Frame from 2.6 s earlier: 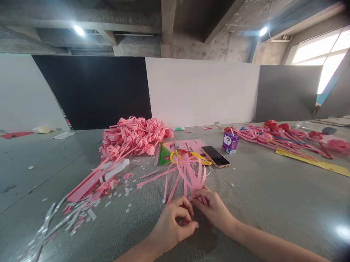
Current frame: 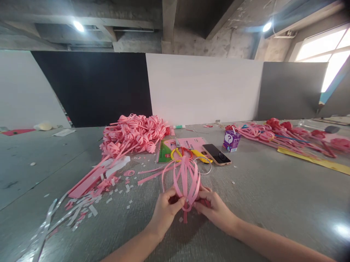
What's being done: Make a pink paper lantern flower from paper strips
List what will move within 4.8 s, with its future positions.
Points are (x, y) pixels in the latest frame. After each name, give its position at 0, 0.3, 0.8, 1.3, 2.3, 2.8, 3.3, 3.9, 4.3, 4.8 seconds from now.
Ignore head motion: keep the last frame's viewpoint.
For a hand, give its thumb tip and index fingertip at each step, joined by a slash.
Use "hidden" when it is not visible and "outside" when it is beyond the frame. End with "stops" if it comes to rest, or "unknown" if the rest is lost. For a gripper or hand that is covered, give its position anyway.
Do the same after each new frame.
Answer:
pink paper strip lantern flower: (185, 180) (185, 180) (186, 180) (189, 176) (190, 175) (188, 175) (186, 179) (180, 173) (181, 173) (184, 174)
left hand: (187, 197)/(187, 202) (186, 198)/(186, 203) (188, 199)/(189, 202) (183, 204)/(187, 197) (190, 216)/(191, 227) (189, 199)/(183, 187) (188, 196)/(183, 186) (174, 185)/(162, 175) (176, 186)/(175, 190) (178, 188)/(179, 187)
right hand: (193, 203)/(192, 210) (193, 204)/(192, 211) (193, 203)/(193, 210) (194, 195)/(194, 201) (196, 195)/(193, 197) (197, 194)/(201, 188) (194, 199)/(200, 192) (209, 195)/(205, 202) (207, 187)/(200, 189) (200, 195)/(196, 199)

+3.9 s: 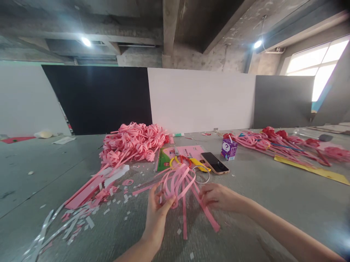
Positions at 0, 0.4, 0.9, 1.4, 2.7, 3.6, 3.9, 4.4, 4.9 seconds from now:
pink paper strip lantern flower: (178, 183) (180, 182) (182, 183) (184, 184) (189, 187) stops
left hand: (172, 195)/(161, 184) (175, 196)/(174, 200) (176, 197)/(178, 197) (180, 204)/(183, 194) (187, 208)/(189, 213) (186, 213)/(192, 215) (187, 213)/(192, 217) (185, 210)/(190, 216) (186, 211)/(188, 218)
right hand: (207, 204)/(203, 212) (205, 196)/(198, 199) (198, 205)/(194, 209) (190, 214)/(191, 215) (192, 209)/(189, 211) (192, 212)/(189, 215) (192, 213)/(188, 217) (192, 212)/(189, 215) (193, 213)/(190, 215)

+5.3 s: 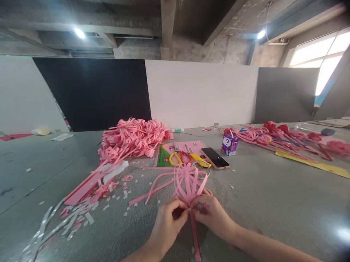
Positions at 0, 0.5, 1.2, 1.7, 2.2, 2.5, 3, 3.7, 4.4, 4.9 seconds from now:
left hand: (187, 209)/(189, 215) (185, 208)/(190, 210) (186, 208)/(190, 213) (184, 207)/(183, 221) (186, 210)/(190, 208) (187, 202)/(186, 209) (179, 194)/(177, 206) (183, 198)/(179, 211) (186, 202)/(183, 212) (183, 199)/(180, 210)
right hand: (195, 211)/(190, 213) (192, 205)/(189, 207) (193, 208)/(189, 212) (196, 197)/(192, 200) (196, 199)/(192, 200) (191, 210)/(187, 213) (196, 199)/(192, 204) (195, 201)/(197, 210) (192, 204)/(190, 209) (191, 204)/(188, 198)

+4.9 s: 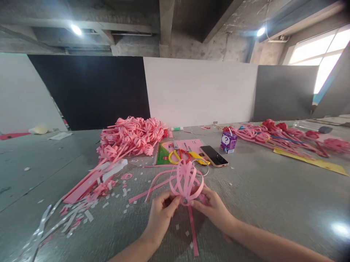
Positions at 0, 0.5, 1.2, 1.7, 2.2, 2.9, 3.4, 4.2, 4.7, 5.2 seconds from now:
left hand: (181, 196)/(179, 207) (181, 195)/(179, 205) (172, 188)/(172, 195) (174, 189)/(174, 195) (174, 190)/(175, 196) (175, 190)/(174, 198) stops
right hand: (190, 201)/(187, 195) (191, 205)/(189, 186) (222, 213)/(207, 220) (218, 223)/(212, 222) (214, 223)/(210, 221) (199, 214)/(199, 221) (197, 217)/(206, 223) (203, 224)/(208, 229) (199, 221)/(202, 225) (192, 211)/(191, 214)

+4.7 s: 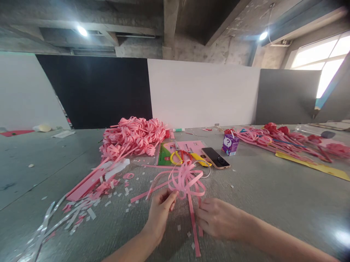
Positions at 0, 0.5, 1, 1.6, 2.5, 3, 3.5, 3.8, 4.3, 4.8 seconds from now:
left hand: (178, 191)/(177, 199) (178, 191)/(176, 200) (179, 191)/(176, 200) (184, 196)/(185, 205) (188, 199)/(185, 207) (187, 196)/(187, 207) (191, 203)/(189, 211) (190, 201)/(190, 208) (186, 205)/(192, 208) (188, 207)/(192, 213)
right hand: (201, 222)/(204, 226) (194, 212)/(193, 215) (191, 217)/(188, 222) (188, 214)/(187, 218) (185, 219)/(185, 226) (190, 207)/(188, 215) (190, 209)/(190, 215) (191, 208)/(189, 211) (192, 206)/(191, 212) (193, 209)/(191, 214)

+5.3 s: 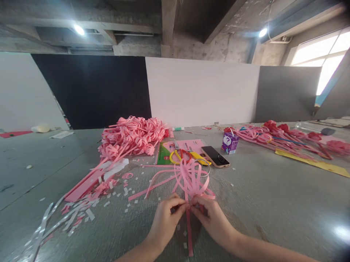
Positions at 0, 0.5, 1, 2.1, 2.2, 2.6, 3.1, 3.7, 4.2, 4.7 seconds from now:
left hand: (188, 203)/(191, 213) (187, 203)/(190, 208) (187, 206)/(189, 213) (188, 207)/(191, 211) (187, 206)/(191, 212) (184, 200)/(184, 209) (186, 228)/(188, 226) (184, 197)/(187, 203) (182, 193)/(179, 204) (182, 196)/(179, 207)
right hand: (192, 207)/(190, 210) (192, 207)/(191, 211) (192, 210)/(191, 214) (193, 209)/(190, 212) (192, 208)/(190, 214) (191, 206)/(190, 210) (194, 201)/(196, 208) (189, 217)/(187, 221) (188, 223)/(184, 229) (192, 202)/(190, 206)

